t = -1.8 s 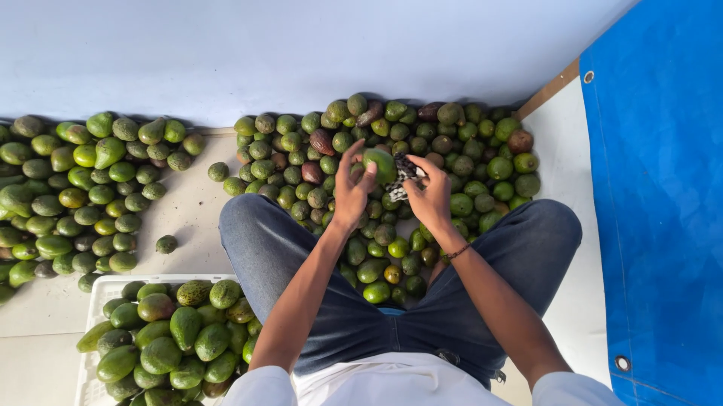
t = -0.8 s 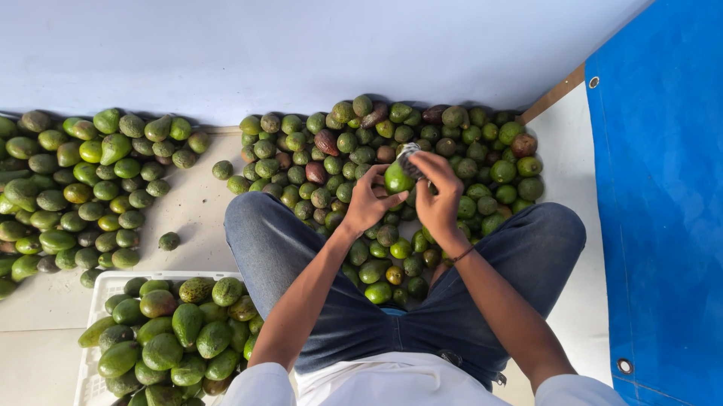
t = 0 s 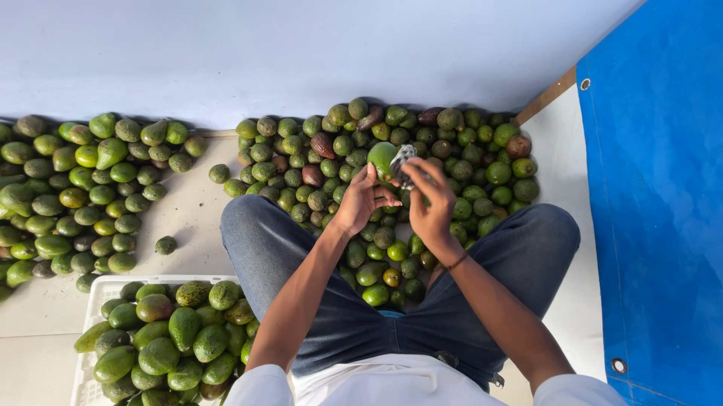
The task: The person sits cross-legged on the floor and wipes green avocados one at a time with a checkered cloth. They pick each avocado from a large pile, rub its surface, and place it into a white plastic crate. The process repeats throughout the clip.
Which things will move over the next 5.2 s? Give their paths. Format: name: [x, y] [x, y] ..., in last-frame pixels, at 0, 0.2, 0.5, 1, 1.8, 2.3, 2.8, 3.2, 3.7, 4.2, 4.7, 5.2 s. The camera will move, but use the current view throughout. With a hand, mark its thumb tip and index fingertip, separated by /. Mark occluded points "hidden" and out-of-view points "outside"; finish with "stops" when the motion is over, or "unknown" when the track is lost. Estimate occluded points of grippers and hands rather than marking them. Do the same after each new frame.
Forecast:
black and white checkered cloth: [403, 164] [400, 158] [419, 158] [406, 156] [407, 188] [415, 186] [425, 181] [423, 182] [466, 167] [499, 145] [502, 139] [505, 138]
oval green avocado: [384, 159] [382, 157] [397, 165] [392, 174] [392, 165] [309, 163] [176, 343] [237, 372] stops
left hand: [373, 163]/[392, 165] [376, 164]/[391, 164] [391, 172]/[390, 156] [390, 162]/[383, 164] [400, 176]/[384, 161] [315, 178]/[293, 155] [195, 343]/[171, 345] [258, 375]/[222, 389] [191, 303]/[193, 311] [390, 219]/[387, 228] [386, 266]/[390, 256] [387, 267]/[393, 252]
right hand: [417, 180]/[401, 166] [413, 175]/[396, 164] [423, 166]/[418, 141] [421, 167]/[405, 146] [408, 183]/[405, 165] [429, 180]/[423, 163] [439, 178]/[426, 163] [438, 182]/[426, 166] [483, 168]/[478, 148] [516, 154]/[515, 144] [521, 147]/[517, 132] [523, 145]/[521, 133]

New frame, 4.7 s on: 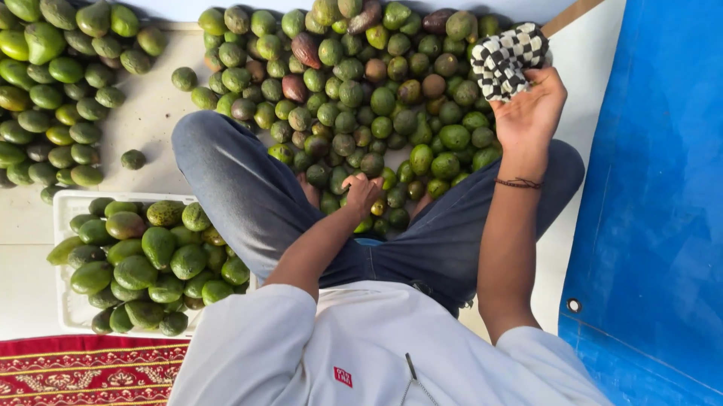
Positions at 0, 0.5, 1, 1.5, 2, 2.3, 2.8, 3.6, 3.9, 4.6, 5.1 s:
black and white checkered cloth: [507, 61] [511, 59] [512, 59] [501, 56] [386, 82] [390, 84] [396, 84] [383, 89] [389, 82] [392, 70] [389, 75]
elongated green avocado: [420, 129] [420, 129] [420, 129] [398, 88] [367, 98] [363, 95] [369, 92] [366, 94] [367, 97] stops
left hand: [365, 196]/[370, 186] [366, 197]/[374, 182] [429, 153]/[410, 133] [403, 77]/[396, 70] [364, 78]/[375, 76] [355, 71]/[377, 68] [365, 76]/[374, 73] [359, 77]/[361, 87] [368, 84]/[361, 74] [376, 89]/[380, 64] [371, 85]/[370, 68]
right hand: [527, 73]/[527, 52] [531, 71]/[532, 54] [531, 61]/[525, 56] [516, 59]/[517, 56] [394, 93]/[382, 62] [401, 96]/[388, 69] [408, 95]/[396, 66] [395, 113]/[363, 93] [404, 103]/[384, 74] [411, 92]/[390, 67] [407, 97]/[386, 69]

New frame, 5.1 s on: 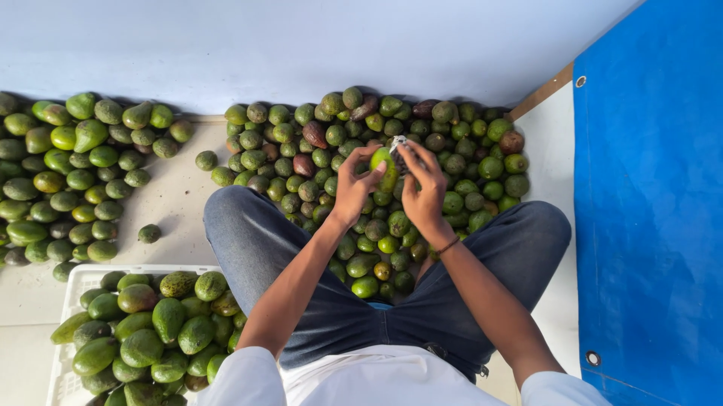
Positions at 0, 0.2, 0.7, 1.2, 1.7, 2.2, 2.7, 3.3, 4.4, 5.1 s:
black and white checkered cloth: [399, 152] [384, 167] [391, 152] [397, 160] [402, 160] [401, 159] [407, 159] [392, 163] [399, 158] [400, 152]
elongated green avocado: [384, 171] [365, 154] [374, 163] [385, 179] [384, 173] [385, 175] [388, 170] [375, 158] [378, 151] [379, 160]
left hand: [383, 160]/[381, 148] [361, 150]/[358, 142] [368, 153]/[366, 147] [378, 164]/[383, 168] [375, 158]/[389, 163] [365, 152]/[390, 166] [389, 157]/[391, 171] [368, 148]/[374, 159] [371, 150]/[374, 150] [363, 146]/[390, 157]
right hand: [414, 169]/[396, 147] [392, 190]/[368, 181] [405, 171]/[386, 157] [410, 175]/[389, 159] [413, 170]/[399, 150] [416, 168]/[399, 148] [416, 171]/[404, 147] [401, 186]/[377, 169] [412, 174]/[393, 156] [413, 166]/[397, 152]

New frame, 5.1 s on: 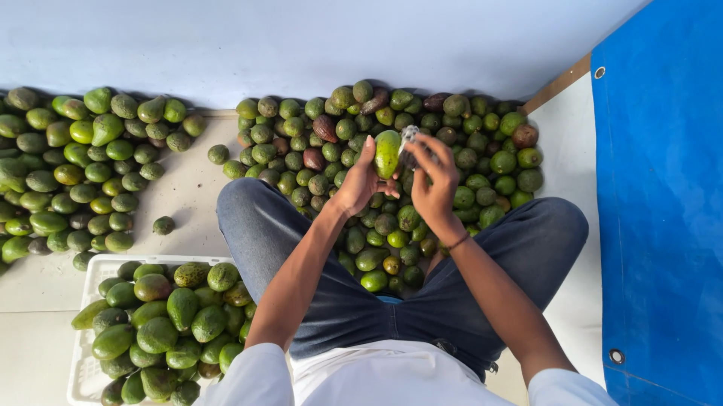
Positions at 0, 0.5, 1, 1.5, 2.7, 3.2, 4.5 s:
black and white checkered cloth: [409, 144] [395, 152] [410, 143] [408, 144] [405, 154] [403, 153] [423, 174]
elongated green avocado: [387, 152] [373, 150] [384, 155] [386, 159] [388, 159] [381, 158] [201, 206]
left hand: [372, 138]/[399, 150] [364, 139]/[392, 162] [369, 136]/[399, 166] [395, 148]/[400, 140] [376, 133]/[390, 137] [373, 139]/[379, 150] [199, 187]/[218, 179]
right hand: [422, 158]/[406, 144] [401, 175]/[378, 167] [426, 155]/[402, 139] [418, 162]/[396, 154] [419, 167]/[399, 145] [415, 172]/[389, 159] [436, 183]/[434, 149]

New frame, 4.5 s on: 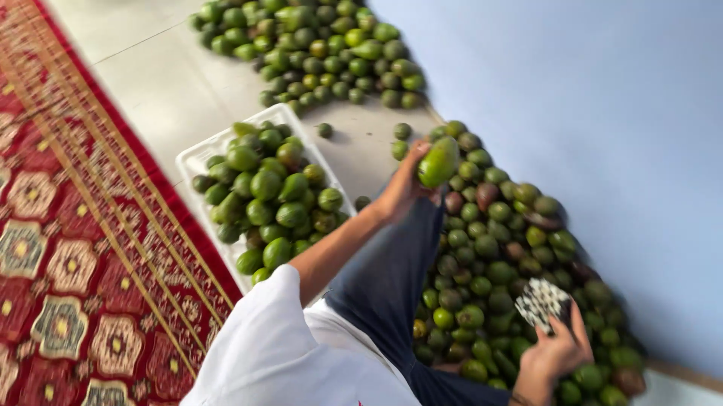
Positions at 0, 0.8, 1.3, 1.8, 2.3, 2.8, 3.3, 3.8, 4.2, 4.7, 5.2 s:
black and white checkered cloth: [542, 304] [550, 315] [590, 320] outside outside outside outside [576, 277] [564, 273] [567, 280] [560, 273]
elongated green avocado: [438, 161] [214, 163] stops
round green avocado: [587, 371] [587, 371] [587, 371] [587, 371] [587, 371] [598, 359] [614, 342] [540, 261] [526, 259] [533, 273] [527, 266]
left hand: [427, 146]/[436, 153] [250, 179]/[253, 181] [499, 216]/[500, 212] [519, 303]/[527, 295] [540, 350]/[576, 336] [563, 366]/[585, 366] [628, 348]/[615, 336] [538, 245]/[543, 275] [534, 247]/[529, 252] [545, 259]/[533, 256] [541, 264]/[531, 269]
right hand: [547, 322]/[573, 300] [563, 326]/[581, 310] [597, 341]/[625, 325] outside outside outside outside [563, 296]/[586, 270] [548, 295]/[550, 264] [564, 295]/[575, 272] [551, 301]/[557, 270]

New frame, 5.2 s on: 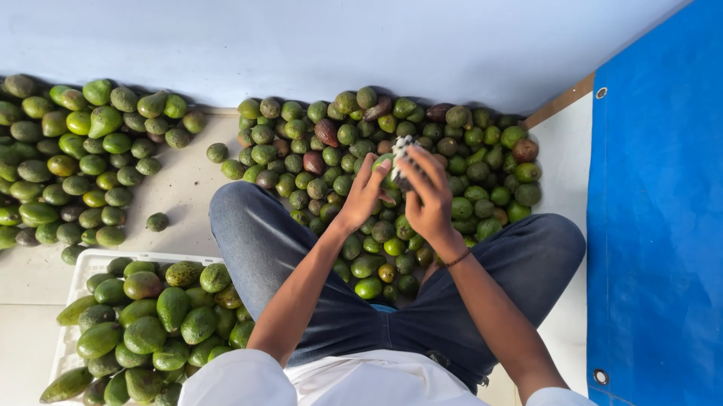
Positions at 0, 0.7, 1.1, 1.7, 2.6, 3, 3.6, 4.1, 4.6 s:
black and white checkered cloth: [402, 157] [403, 157] [410, 154] [401, 150] [410, 106] [402, 120] [404, 121] [418, 131] [412, 130]
round green avocado: [385, 169] [383, 162] [391, 170] [389, 170] [396, 120] [384, 129] [391, 132] [400, 147] [402, 153]
left hand: [388, 161]/[392, 165] [377, 152]/[383, 147] [384, 155]/[397, 151] [382, 151]/[393, 157] [405, 132]/[391, 104] [402, 141]/[392, 110] [404, 147]/[390, 118] [414, 154]/[403, 128] [400, 143]/[398, 148]
right hand: [419, 180]/[396, 159] [416, 181]/[393, 160] [422, 174]/[403, 151] [417, 172]/[391, 152] [424, 128]/[406, 100] [413, 139]/[387, 119] [420, 144]/[399, 123] [432, 143]/[413, 115] [426, 148]/[402, 128]

